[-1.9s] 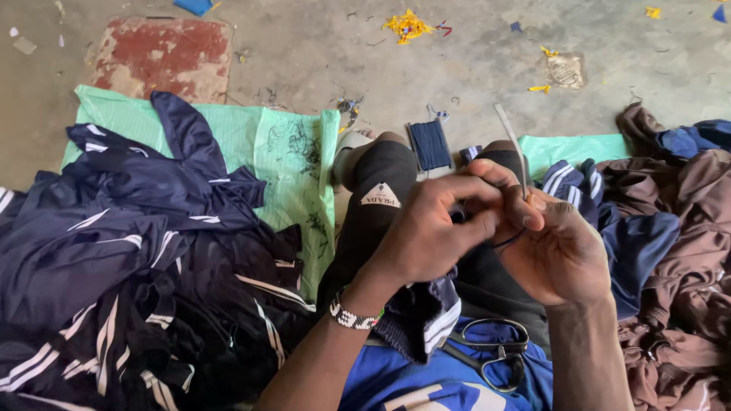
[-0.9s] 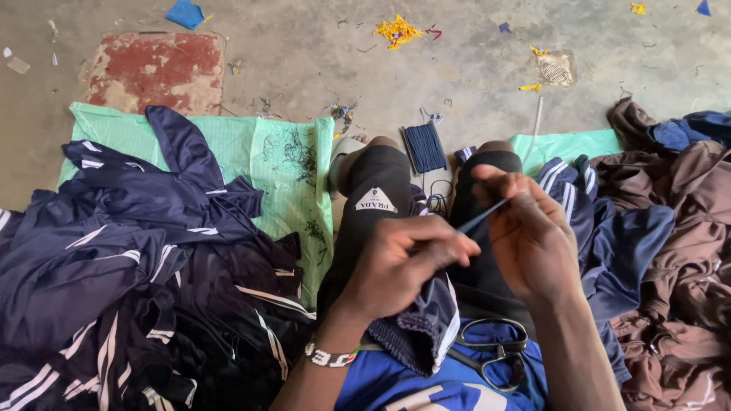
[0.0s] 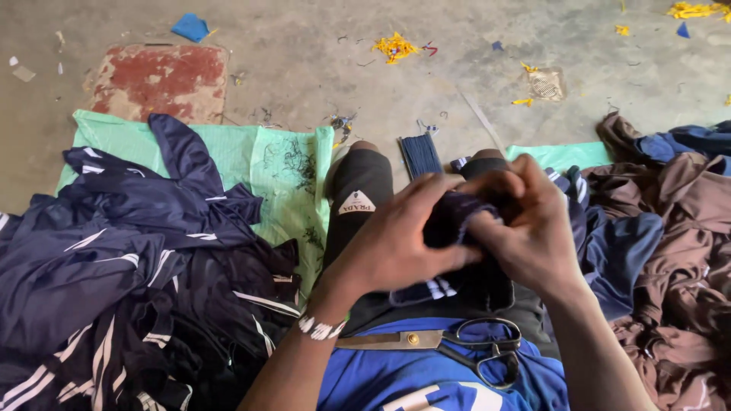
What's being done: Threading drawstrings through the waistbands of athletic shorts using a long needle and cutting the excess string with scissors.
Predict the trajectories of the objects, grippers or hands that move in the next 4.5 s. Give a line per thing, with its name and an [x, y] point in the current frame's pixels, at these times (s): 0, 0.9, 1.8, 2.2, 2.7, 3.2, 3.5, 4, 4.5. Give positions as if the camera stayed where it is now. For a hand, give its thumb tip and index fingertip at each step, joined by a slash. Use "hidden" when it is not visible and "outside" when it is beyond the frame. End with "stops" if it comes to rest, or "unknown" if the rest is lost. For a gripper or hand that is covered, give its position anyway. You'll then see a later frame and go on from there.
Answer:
navy shorts with white stripes: [453, 245] [436, 264] [444, 272] [442, 279] [452, 287] [450, 269] [453, 253] stops
long threading needle: [482, 119] [522, 164] [470, 245] [460, 242] [494, 235] hidden hidden hidden hidden
left hand: [468, 259]/[469, 185] [385, 220]/[400, 189] [430, 261]/[463, 213] [436, 268]/[465, 224] [455, 261]/[483, 222] [400, 250]/[430, 217] [434, 242]/[432, 218] [420, 241]/[429, 226] [438, 238]/[431, 241]
right hand: [475, 218]/[491, 195] [507, 232]/[548, 224] [516, 243]/[571, 282] [498, 237]/[540, 282] [461, 251]/[460, 212] [468, 220]/[467, 220] [482, 206]/[475, 220] [473, 221]/[482, 222] [446, 231]/[461, 225]

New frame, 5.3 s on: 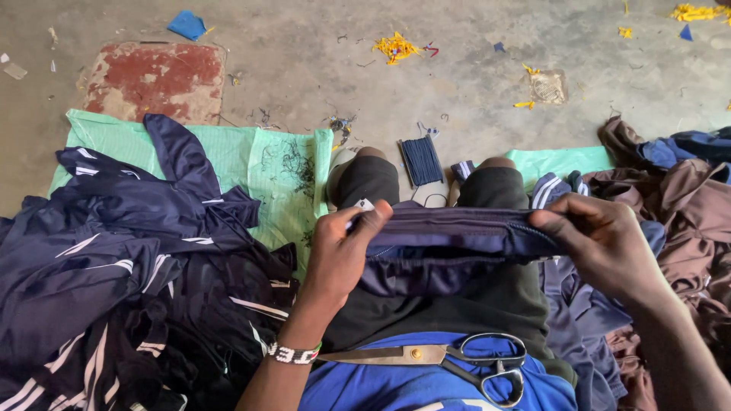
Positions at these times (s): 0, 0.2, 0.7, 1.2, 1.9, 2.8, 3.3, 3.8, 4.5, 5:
navy shorts with white stripes: [448, 245] [471, 246] [440, 244] [463, 244] [455, 239] [448, 212] [507, 252] [469, 245] [457, 248] [466, 251]
left hand: [387, 209]/[367, 247] [466, 219]/[467, 226] [382, 232]/[402, 216] [430, 233]/[466, 212] [473, 225]/[455, 238] [353, 190]/[379, 210] [480, 228]/[478, 221] [404, 238]/[437, 213] [399, 255]/[426, 227] [444, 231]/[444, 242]
right hand: [536, 220]/[536, 235] [471, 231]/[486, 225] [477, 219]/[485, 218] [453, 223]/[462, 207] [475, 191]/[461, 220] [595, 166]/[611, 157] [574, 173]/[557, 199] [518, 211]/[523, 217] [480, 224]/[488, 215] [479, 220]/[492, 220]

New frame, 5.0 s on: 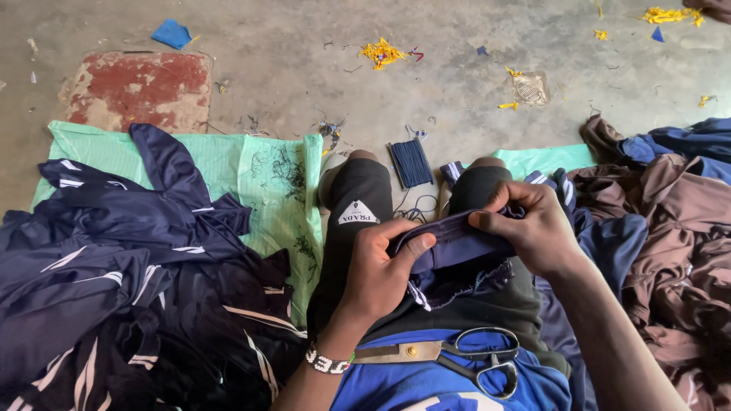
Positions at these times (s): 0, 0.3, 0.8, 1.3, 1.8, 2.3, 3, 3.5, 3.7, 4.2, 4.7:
navy shorts with white stripes: [457, 253] [458, 254] [452, 255] [451, 255] [452, 252] [451, 258] [444, 272] [461, 266] [469, 248] [507, 257] [445, 244]
left hand: [434, 235]/[435, 246] [433, 235]/[431, 251] [435, 232]/[427, 253] [424, 234]/[424, 247] [431, 234]/[426, 242] [429, 243]/[430, 241] [444, 253]/[427, 264] [437, 222]/[450, 245] [440, 242]/[457, 269] [505, 226]/[514, 234] [372, 231]/[397, 217]
right hand: [469, 223]/[482, 222] [467, 215]/[484, 216] [465, 209]/[485, 219] [458, 223]/[470, 228] [463, 224]/[479, 230] [474, 224]/[488, 236] [519, 218]/[451, 254] [500, 248]/[519, 240] [541, 196]/[543, 178] [521, 238]/[536, 218] [493, 216]/[496, 212]

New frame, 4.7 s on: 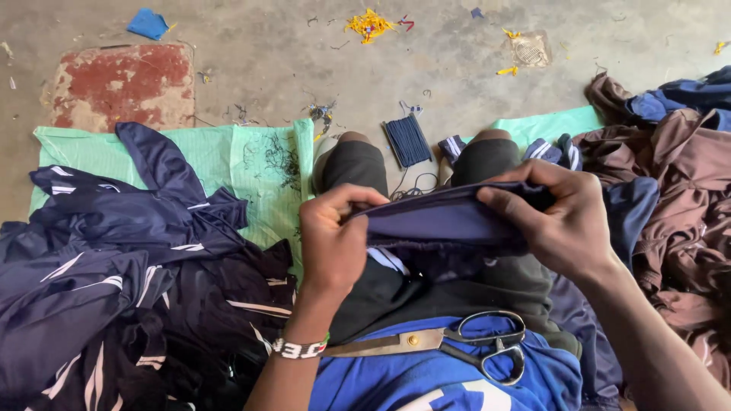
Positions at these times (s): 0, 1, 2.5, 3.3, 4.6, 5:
navy shorts with white stripes: [440, 231] [454, 244] [443, 244] [441, 257] [475, 224] [466, 221]
left hand: [364, 222]/[388, 206] [442, 233]/[440, 233] [432, 226]/[429, 239] [430, 242]/[426, 234] [434, 229]/[426, 268] [427, 186]/[444, 212]
right hand: [489, 198]/[492, 194] [483, 199]/[499, 206] [455, 204]/[468, 210] [455, 222]/[451, 224] [556, 164]/[552, 164] [523, 163]/[525, 154]

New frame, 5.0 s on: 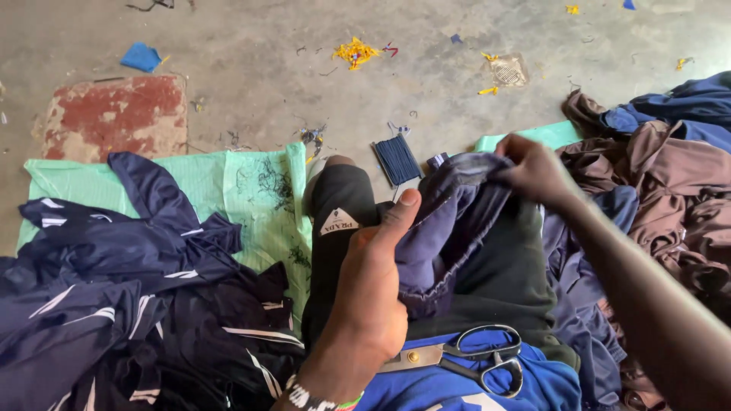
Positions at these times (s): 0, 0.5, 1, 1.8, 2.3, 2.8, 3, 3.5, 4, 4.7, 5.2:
navy shorts with white stripes: [448, 234] [498, 209] [454, 240] [438, 247] [431, 255] [431, 269] [429, 266] [418, 266] [433, 260] [436, 251] [463, 240]
left hand: [406, 202]/[423, 226] [497, 178]/[505, 187] [410, 228]/[438, 199] [430, 232]/[422, 222] [384, 260]/[406, 237] [425, 245]/[425, 256] [423, 254]/[419, 262] [411, 235]/[419, 252] [423, 214]/[419, 214] [441, 215]/[451, 227] [428, 287]/[435, 302]
right hand: [499, 176]/[500, 167] [534, 267]/[528, 137] [464, 213]/[465, 197] [461, 217]/[467, 215] [443, 233]/[453, 223] [427, 249]/[434, 241] [434, 238]/[449, 237] [421, 248]/[434, 232] [438, 225]/[453, 243] [459, 189]/[412, 179] [537, 147]/[529, 157]

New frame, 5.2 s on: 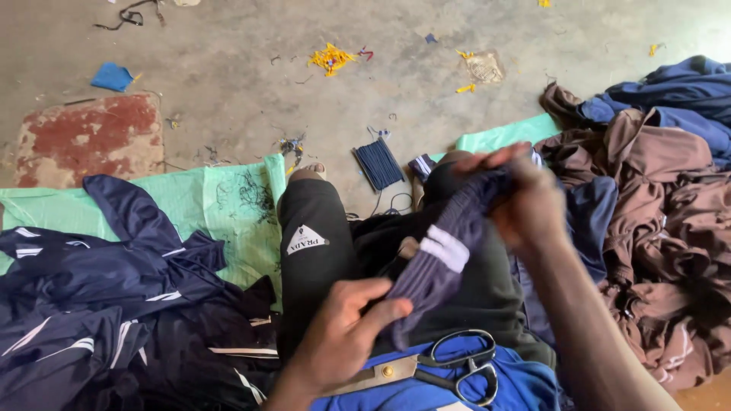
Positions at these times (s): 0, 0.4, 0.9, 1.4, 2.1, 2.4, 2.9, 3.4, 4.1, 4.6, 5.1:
navy shorts with white stripes: [443, 251] [411, 236] [417, 252] [323, 228] [446, 275] [437, 279] [433, 255] [357, 219] [376, 230] [370, 178] [384, 299]
navy drawstring cord: [391, 205] [410, 189] [478, 213] [402, 255] [392, 206] [383, 212] [367, 215] hidden hidden [382, 277] hidden
left hand: [408, 305]/[418, 318] [412, 234]/[402, 211] [376, 242]/[393, 244] [252, 221]/[276, 224] [408, 251]/[418, 248] [405, 254]/[427, 240] [348, 229]/[344, 242] [323, 175]/[301, 187] [265, 187]/[243, 192] [263, 196]/[238, 186] [150, 379]/[120, 316]
right hand: [514, 151]/[506, 162] [480, 163]/[452, 171] [550, 151]/[545, 136] [602, 189]/[609, 214] [500, 260]/[521, 245] [486, 275]/[503, 259] [502, 248]/[532, 233] [378, 162]/[393, 142] [492, 270]/[511, 235] [483, 143]/[496, 123] [598, 171]/[606, 152]

